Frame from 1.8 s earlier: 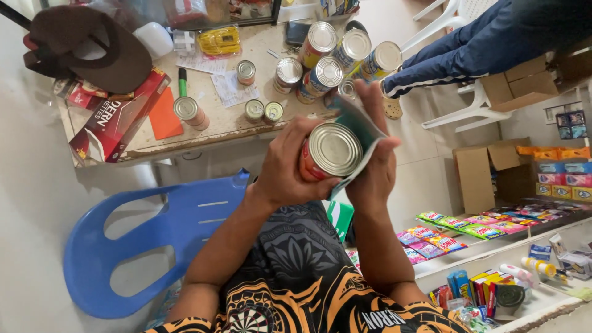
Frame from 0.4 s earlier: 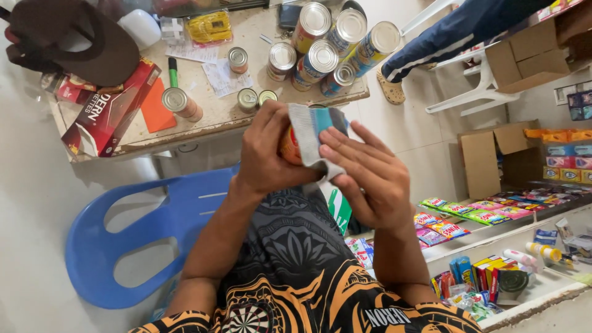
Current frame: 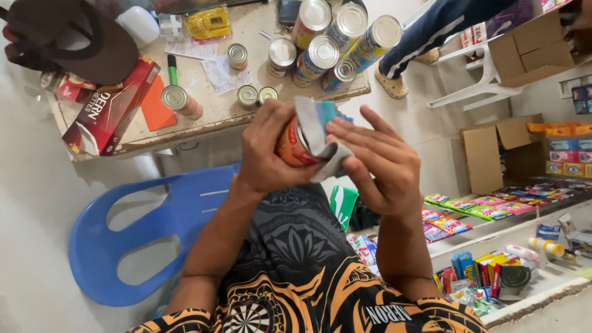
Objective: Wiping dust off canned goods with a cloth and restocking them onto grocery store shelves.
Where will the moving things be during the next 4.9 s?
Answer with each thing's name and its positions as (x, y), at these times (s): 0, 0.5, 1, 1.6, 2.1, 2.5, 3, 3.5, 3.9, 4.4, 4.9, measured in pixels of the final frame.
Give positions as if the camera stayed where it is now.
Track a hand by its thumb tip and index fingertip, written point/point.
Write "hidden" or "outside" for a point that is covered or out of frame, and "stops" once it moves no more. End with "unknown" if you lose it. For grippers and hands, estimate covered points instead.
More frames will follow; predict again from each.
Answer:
orange Holiday beef loaf can: (302, 142) (298, 150) (296, 144) (294, 150) (297, 145) (301, 144) (304, 145) (297, 104) (308, 96) (295, 94) (314, 117)
grey and teal striped cloth: (322, 134) (307, 134) (316, 146) (304, 149) (322, 155) (328, 156) (339, 164) (330, 137) (330, 111) (319, 112) (352, 130)
left hand: (332, 162)/(305, 114) (334, 170)/(307, 134) (327, 169)/(309, 118) (324, 172)/(309, 119) (325, 173)/(307, 116) (329, 175)/(307, 117) (329, 182)/(307, 115) (277, 86)/(297, 74) (280, 78)/(321, 93) (272, 86)/(309, 96) (327, 132)/(294, 82)
right hand: (345, 163)/(327, 141) (327, 162)/(311, 144) (343, 171)/(323, 152) (331, 184)/(310, 162) (348, 180)/(332, 158) (352, 179)/(331, 161) (379, 186)/(349, 160) (354, 173)/(343, 133) (315, 152)/(318, 114) (285, 156)/(284, 125) (379, 125)/(359, 96)

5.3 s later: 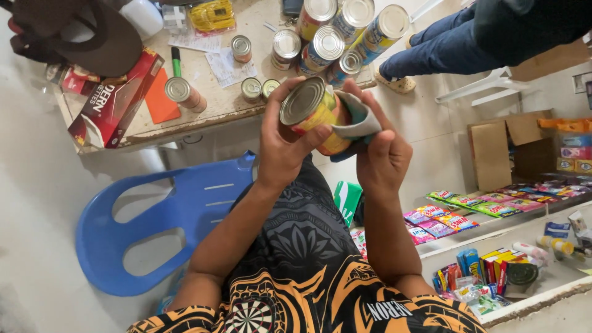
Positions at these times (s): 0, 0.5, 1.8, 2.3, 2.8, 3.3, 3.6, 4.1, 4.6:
orange Holiday beef loaf can: (314, 113) (311, 123) (310, 123) (322, 129) (316, 118) (318, 121) (318, 123) (302, 114) (323, 116)
grey and teal striped cloth: (357, 122) (342, 137) (326, 142) (342, 152) (345, 122) (343, 142) (344, 137) (326, 139) (343, 127)
left hand: (337, 132)/(301, 77) (332, 139)/(297, 79) (315, 132)/(298, 82) (319, 159)/(315, 96) (319, 145)/(301, 90) (301, 135)/(295, 87) (308, 142)/(298, 89) (263, 116)/(268, 81) (310, 126)/(301, 74)
right hand: (387, 135)/(366, 92) (357, 134)/(339, 101) (338, 128)/(332, 104) (356, 129)/(331, 99) (343, 147)/(351, 97) (361, 144)/(346, 103) (348, 151)/(351, 102) (330, 153)/(333, 107) (347, 137)/(355, 92)

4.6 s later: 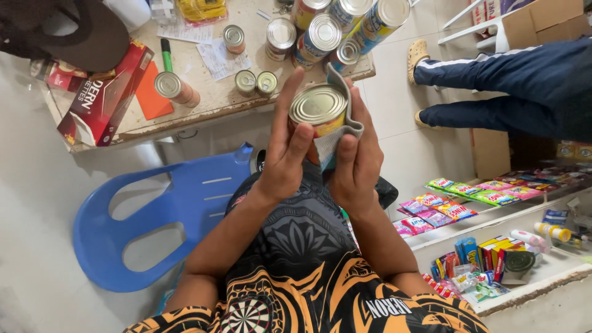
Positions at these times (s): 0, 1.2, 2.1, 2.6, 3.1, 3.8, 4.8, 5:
orange Holiday beef loaf can: (319, 113) (323, 114) (312, 112) (326, 107) (315, 107) (317, 101) (277, 98) (280, 99)
grey and teal striped cloth: (340, 125) (349, 116) (331, 122) (342, 130) (334, 128) (330, 129) (332, 145) (356, 118)
left hand: (305, 125)/(295, 68) (306, 121)/(299, 66) (306, 108)/(305, 67) (319, 118)/(310, 63) (333, 121)/(303, 64) (314, 105)/(294, 66) (230, 77)/(281, 78) (238, 80)/(288, 84)
right hand: (344, 136)/(352, 87) (358, 122)/(359, 75) (339, 127)/(344, 80) (350, 135)/(364, 87) (337, 132)/(357, 86) (335, 131)/(355, 83) (382, 128)/(355, 111) (410, 125)/(390, 87)

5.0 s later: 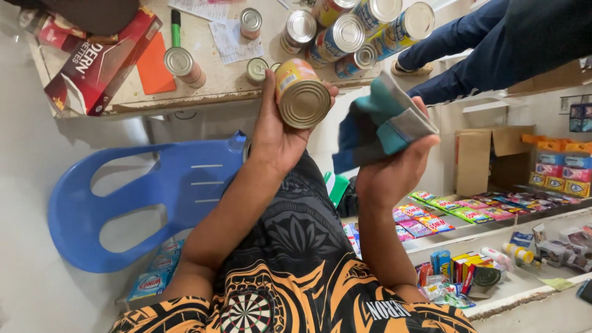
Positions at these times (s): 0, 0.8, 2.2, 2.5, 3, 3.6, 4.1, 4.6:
orange Holiday beef loaf can: (302, 93) (304, 84) (297, 149) (299, 235) outside outside outside outside
grey and teal striped cloth: (381, 125) (326, 88) (316, 114) (319, 200) (317, 298) (332, 300) (324, 302) (309, 295)
left hand: (263, 67)/(311, 79) (290, 77)/(286, 76) (340, 145)/(264, 165) (330, 212)/(272, 246) (345, 331)/outside outside outside outside
right hand: (435, 140)/(419, 100) (333, 123)/(354, 62) (320, 143)/(287, 116) (327, 225)/(280, 209) (344, 310)/(299, 321) (342, 300)/(335, 318) (336, 301)/(330, 313) (319, 290)/(314, 304)

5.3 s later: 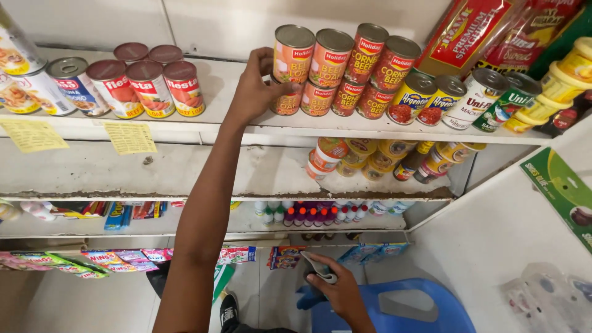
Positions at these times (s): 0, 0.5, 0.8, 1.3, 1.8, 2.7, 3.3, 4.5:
left hand: (295, 89)/(276, 54) (295, 92)/(281, 57) (289, 89)/(279, 58) (289, 93)/(278, 59) (288, 91)/(275, 59) (293, 95)/(280, 59) (294, 95)/(266, 48) (301, 244)/(315, 237)
right hand: (309, 279)/(309, 257) (308, 281)/(310, 259) (309, 282)/(310, 259) (309, 284)/(310, 264) (308, 285)/(308, 265) (300, 286)/(301, 265) (303, 287)/(304, 267) (308, 280)/(323, 273)

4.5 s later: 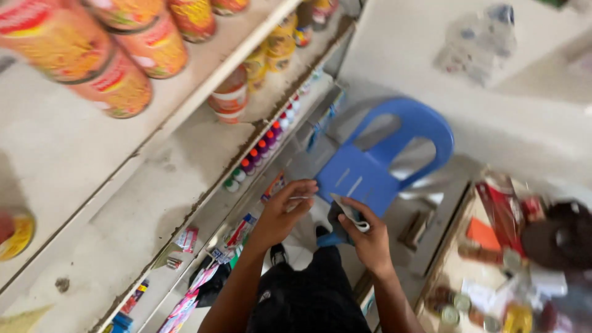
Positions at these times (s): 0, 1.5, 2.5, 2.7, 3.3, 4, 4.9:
grey and teal striped cloth: (344, 220) outside (448, 313) (453, 314) outside outside outside
red-orange labelled can: (500, 259) (500, 259) (494, 256) (502, 254) outside outside outside
left hand: (312, 204)/(314, 184) outside (487, 269)/(509, 255) (500, 269)/(518, 255) outside outside outside
right hand: (341, 220)/(344, 201) outside/(498, 331) outside/(475, 324) outside/(479, 329) outside outside outside

